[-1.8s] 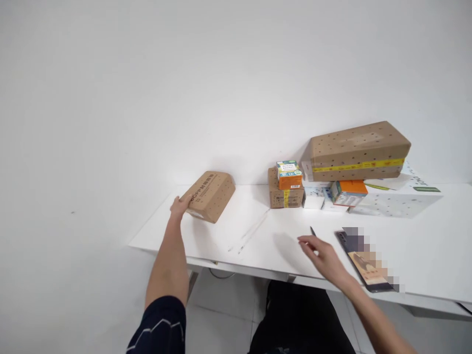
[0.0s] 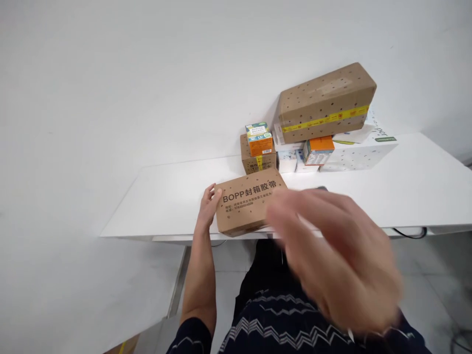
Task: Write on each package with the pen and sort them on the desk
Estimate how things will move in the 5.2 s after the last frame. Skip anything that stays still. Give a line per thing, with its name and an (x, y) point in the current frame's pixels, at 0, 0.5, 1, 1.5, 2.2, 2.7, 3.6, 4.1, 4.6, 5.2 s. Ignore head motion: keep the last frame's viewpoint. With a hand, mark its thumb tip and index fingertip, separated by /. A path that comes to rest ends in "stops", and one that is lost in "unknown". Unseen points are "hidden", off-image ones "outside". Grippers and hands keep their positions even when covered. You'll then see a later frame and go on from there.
black pen: hidden hidden hidden hidden hidden hidden (300, 188) (289, 191) stops
left hand: (220, 189)/(217, 185) (216, 207)/(215, 196) (212, 214)/(210, 203) (213, 216)/(213, 204) (225, 228)/(222, 218) (218, 221)/(223, 216) (262, 211)/(263, 208) (266, 207)/(268, 201) stops

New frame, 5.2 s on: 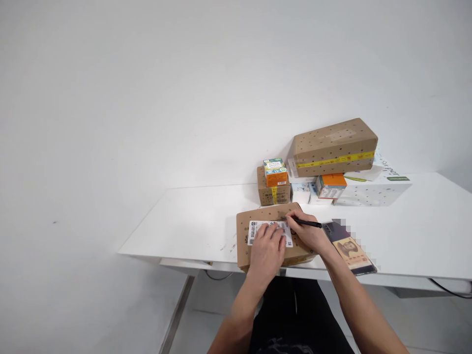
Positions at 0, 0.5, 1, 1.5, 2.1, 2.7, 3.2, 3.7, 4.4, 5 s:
black pen: (304, 222) (304, 221) (338, 225) hidden hidden hidden hidden hidden hidden hidden
smartphone with illustrated case: (348, 248) (348, 248) (348, 248) (348, 248) (344, 243) (337, 253) (288, 244) (291, 240) (291, 240) (296, 242)
left hand: (284, 237)/(286, 232) (283, 237)/(286, 232) (284, 238)/(285, 231) (283, 237)/(284, 231) (284, 238)/(284, 231) (283, 237)/(284, 231) (280, 237)/(286, 230) (274, 245)/(285, 233) stops
right hand: (288, 217)/(286, 221) (290, 218)/(287, 223) (322, 212)/(318, 211) (313, 238)/(302, 222) (334, 243)/(345, 234) (354, 238)/(322, 229) (301, 228)/(276, 231) (299, 228)/(281, 229) (300, 228)/(280, 228) (304, 227)/(280, 228)

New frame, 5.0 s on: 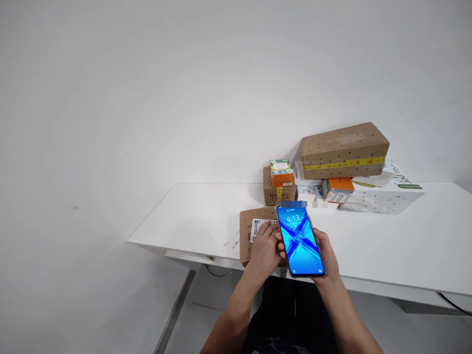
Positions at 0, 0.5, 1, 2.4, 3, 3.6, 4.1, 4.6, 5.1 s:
flat brown BOPP cardboard box with shipping label: (274, 236) (248, 231) (181, 198) (172, 194) stops
smartphone with illustrated case: (300, 241) (356, 246) (362, 248) (370, 258) stops
small orange box with green and white printed face: (282, 173) (282, 173) (282, 173) (280, 229) (278, 233) (273, 234) stops
left hand: (279, 241)/(287, 230) (262, 248)/(257, 227) (193, 197)/(180, 191) (286, 246)/(284, 230) (286, 249)/(279, 234) (272, 243)/(261, 228) (274, 242)/(266, 231) (281, 249)/(271, 231) (263, 243)/(262, 235)
right hand: (308, 228)/(284, 228) (349, 248)/(361, 239) (352, 249)/(367, 244) (325, 247)/(324, 242) (315, 241)/(314, 231) (320, 243)/(313, 239) (306, 243)/(304, 237) (303, 242)/(304, 243) (307, 240)/(307, 234)

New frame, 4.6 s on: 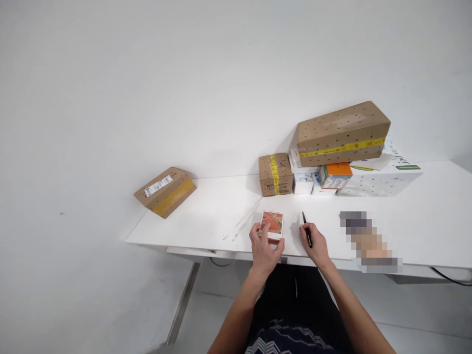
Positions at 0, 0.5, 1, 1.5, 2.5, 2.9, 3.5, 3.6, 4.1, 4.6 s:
black pen: (307, 230) (310, 230) (310, 227) (293, 212) (286, 212) (297, 220) (294, 225) stops
smartphone with illustrated case: (367, 241) (367, 241) (367, 241) (367, 241) (367, 241) (367, 241) (360, 234) (362, 234) (332, 246) (272, 240)
left hand: (279, 239)/(269, 223) (261, 234)/(260, 227) (271, 242)/(275, 235) (281, 243)/(285, 232) stops
right hand: (301, 230)/(302, 231) (305, 228)/(305, 222) (299, 221)/(301, 221) (279, 208)/(279, 211) (275, 210)/(276, 214) (296, 217)/(290, 209) (345, 232)/(363, 226) (349, 234)/(363, 228) (334, 241)/(326, 228) (281, 227)/(261, 228)

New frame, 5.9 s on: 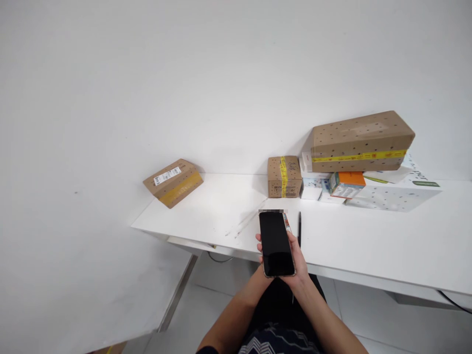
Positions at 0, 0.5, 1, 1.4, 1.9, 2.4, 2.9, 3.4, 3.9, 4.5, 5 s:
flat brown BOPP cardboard box with shipping label: (173, 183) (173, 183) (173, 183) (173, 183) (173, 183) (173, 183) (173, 183) (165, 177) (183, 178) (203, 180) (201, 179)
smartphone with illustrated case: (277, 243) (276, 242) (303, 243) (355, 244) (363, 253) stops
small orange box with green and white printed face: hidden hidden (277, 225) (258, 220) (203, 193) (192, 184) (195, 181) (232, 181) stops
left hand: (283, 246)/(258, 240) (279, 247)/(255, 243) (291, 248)/(289, 237) (266, 231)/(266, 223) (208, 201)/(206, 196) (200, 193)/(193, 186) (201, 189)/(197, 184) (171, 177)/(170, 176) (194, 185)/(182, 181) (223, 189)/(221, 184) (207, 185)/(199, 180)
right hand: (284, 232)/(265, 229) (284, 231)/(265, 229) (310, 232)/(290, 227) (346, 245)/(356, 236) (323, 245)/(325, 238) (311, 251)/(310, 246) (306, 248)/(307, 244) stops

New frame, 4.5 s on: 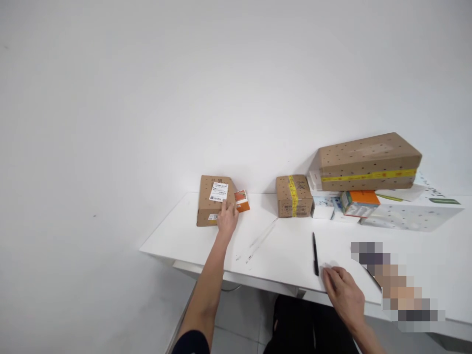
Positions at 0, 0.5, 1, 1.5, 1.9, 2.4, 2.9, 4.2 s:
black pen: (315, 254) (315, 254) (315, 254) (315, 254) (315, 254) (323, 252) (350, 256) (350, 270)
small brown cardboard box with yellow tape: (294, 196) (294, 196) (294, 196) (285, 213) (286, 236) (288, 236) (301, 251) (298, 244)
left hand: (233, 210)/(232, 204) (218, 205)/(210, 200) (279, 199)/(270, 191) (273, 208)/(270, 204) (261, 231)/(255, 225) (279, 235)/(270, 223) (287, 264)/(272, 238) (280, 262)/(272, 246)
right hand: (325, 274)/(324, 271) (325, 274)/(325, 271) (324, 250)/(319, 244) (297, 239)/(297, 225) (320, 247)/(318, 244) (329, 263)/(324, 241) (342, 255)/(332, 252) (343, 260)/(335, 252)

